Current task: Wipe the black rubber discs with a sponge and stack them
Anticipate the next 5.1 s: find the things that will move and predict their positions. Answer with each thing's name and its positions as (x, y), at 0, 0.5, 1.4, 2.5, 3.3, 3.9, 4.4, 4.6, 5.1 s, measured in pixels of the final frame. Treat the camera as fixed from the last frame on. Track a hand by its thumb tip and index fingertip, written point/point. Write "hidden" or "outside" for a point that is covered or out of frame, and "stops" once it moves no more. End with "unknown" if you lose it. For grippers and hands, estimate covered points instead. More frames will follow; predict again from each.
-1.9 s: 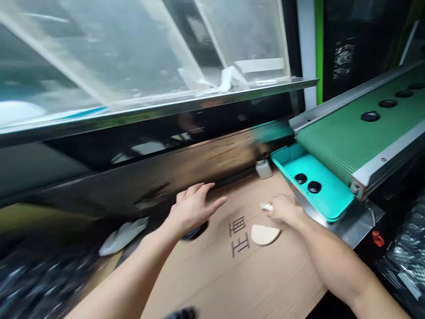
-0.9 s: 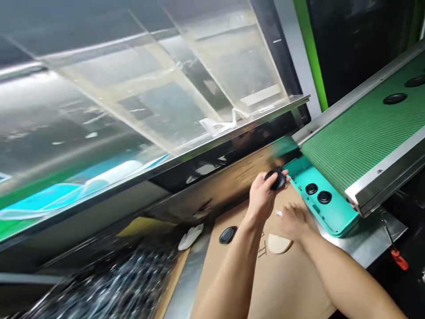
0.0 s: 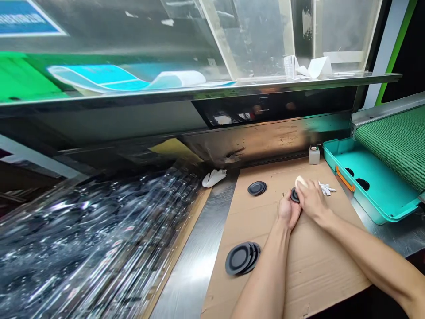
black rubber disc: (295, 196) (295, 191) (298, 195) (289, 195) (300, 203) (296, 201) (290, 195) (291, 195) (300, 192)
cream half-round sponge: (301, 183) (293, 197) (305, 196) (307, 193) (315, 212) stops
small white cloth: (326, 189) (326, 189) (326, 189) hidden hidden (311, 192) (318, 189) stops
left hand: (290, 190)/(297, 184) (288, 190)/(296, 188) (291, 189)/(298, 188) (282, 189)/(292, 185) (293, 187)/(303, 197) (288, 188)/(304, 192) (284, 191)/(297, 185) (283, 190)/(297, 185) (316, 195)/(289, 175)
right hand: (295, 198)/(292, 191) (296, 198)/(292, 192) (304, 195)/(301, 195) (308, 185)/(310, 189) (302, 194)/(301, 195) (309, 190)/(308, 190) (315, 189)/(316, 188) stops

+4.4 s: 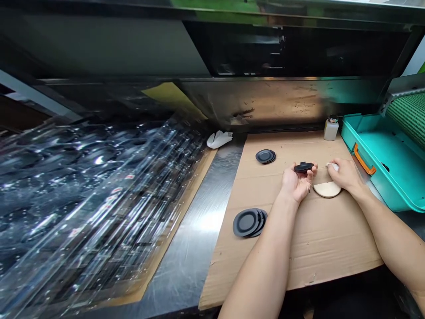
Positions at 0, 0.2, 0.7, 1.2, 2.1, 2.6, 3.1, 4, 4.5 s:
black rubber disc: (303, 167) (304, 167) (319, 164) (321, 167) hidden hidden hidden hidden hidden
small white cloth: (333, 167) (333, 166) (334, 168) (334, 168) (344, 172) (344, 172) (344, 172) hidden hidden
stack of black rubber discs: (250, 222) (250, 222) (250, 222) (250, 222) (250, 222) (271, 237) (316, 303) (325, 303) (312, 299)
red-handled screwdriver: outside outside outside outside outside (415, 307) outside outside outside
left hand: (297, 163)/(312, 159) (296, 162)/(312, 158) (337, 171)/(308, 145) (330, 168)/(317, 154) unknown
right hand: (330, 166)/(329, 165) (329, 165)/(330, 166) (330, 167)/(330, 167) (331, 167)/(329, 166) outside unknown

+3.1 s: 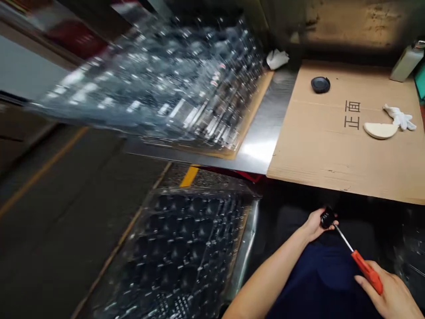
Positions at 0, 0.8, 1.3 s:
red-handled screwdriver: (363, 265) (361, 258) (359, 255)
left hand: (325, 204)/(333, 210) (343, 226)/(341, 214) (322, 201)/(329, 209)

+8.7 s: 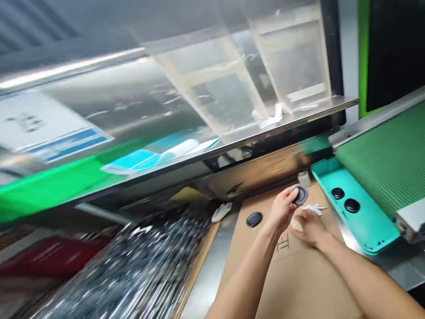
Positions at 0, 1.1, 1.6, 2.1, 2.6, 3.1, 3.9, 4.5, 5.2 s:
black rubber disc: (299, 195) hidden hidden hidden (275, 232) (275, 231) (276, 234) (276, 236) (267, 239)
cream half-round sponge: (297, 223) hidden hidden hidden (221, 249) (216, 267) (243, 246) (254, 236) (249, 245)

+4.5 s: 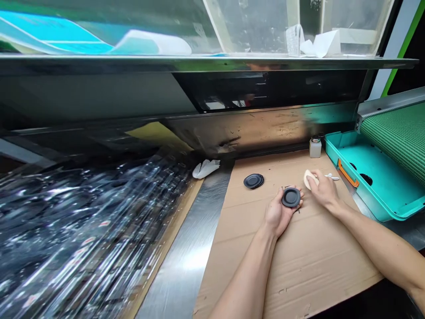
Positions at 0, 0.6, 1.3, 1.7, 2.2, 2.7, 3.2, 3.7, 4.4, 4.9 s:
black rubber disc: (291, 198) (280, 200) (287, 200) (296, 202) (291, 195) (286, 195) (289, 200) (293, 200) (293, 202) (286, 199)
cream half-round sponge: (309, 180) (296, 191) (300, 220) stops
small white cloth: (331, 177) (331, 177) (319, 168) (318, 138) (319, 137) (298, 189) (298, 191) (297, 191) (296, 191) (305, 183)
left hand: (284, 186)/(294, 186) (270, 191)/(285, 191) (277, 184)/(292, 185) (285, 183)/(303, 188) (279, 182)/(293, 185) (273, 182)/(295, 189) (279, 183)/(300, 198) (285, 185)/(302, 204) (284, 186)/(299, 203) (275, 188)/(292, 191)
right hand: (309, 180)/(309, 177) (308, 185)/(308, 179) (320, 170)/(318, 167) (321, 138)/(318, 136) (323, 138)/(319, 135) (292, 190)/(291, 191) (296, 191)/(296, 191) (296, 192)/(296, 193) (295, 194)/(295, 195) (300, 182)/(300, 184)

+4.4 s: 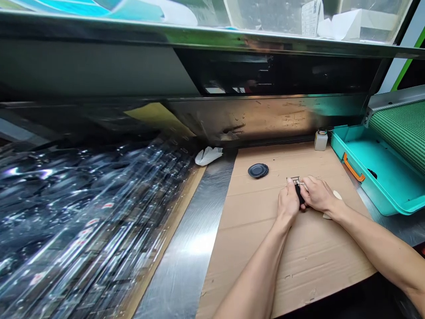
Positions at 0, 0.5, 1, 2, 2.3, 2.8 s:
black rubber disc: (299, 193) (292, 190) (299, 192) (298, 193) (298, 191) (291, 183)
small white cloth: (302, 183) (312, 176) (304, 185) (299, 184) (296, 179) hidden
left hand: (290, 177)/(305, 195) (281, 179)/(298, 183) (291, 176)/(304, 194) (288, 174)/(300, 186) (289, 174)/(299, 186) (283, 174)/(295, 182)
right hand: (301, 186)/(300, 186) (306, 174)/(306, 176) (301, 185)/(300, 186) (298, 185)/(294, 184) (298, 183)/(294, 183) (295, 192)/(290, 193)

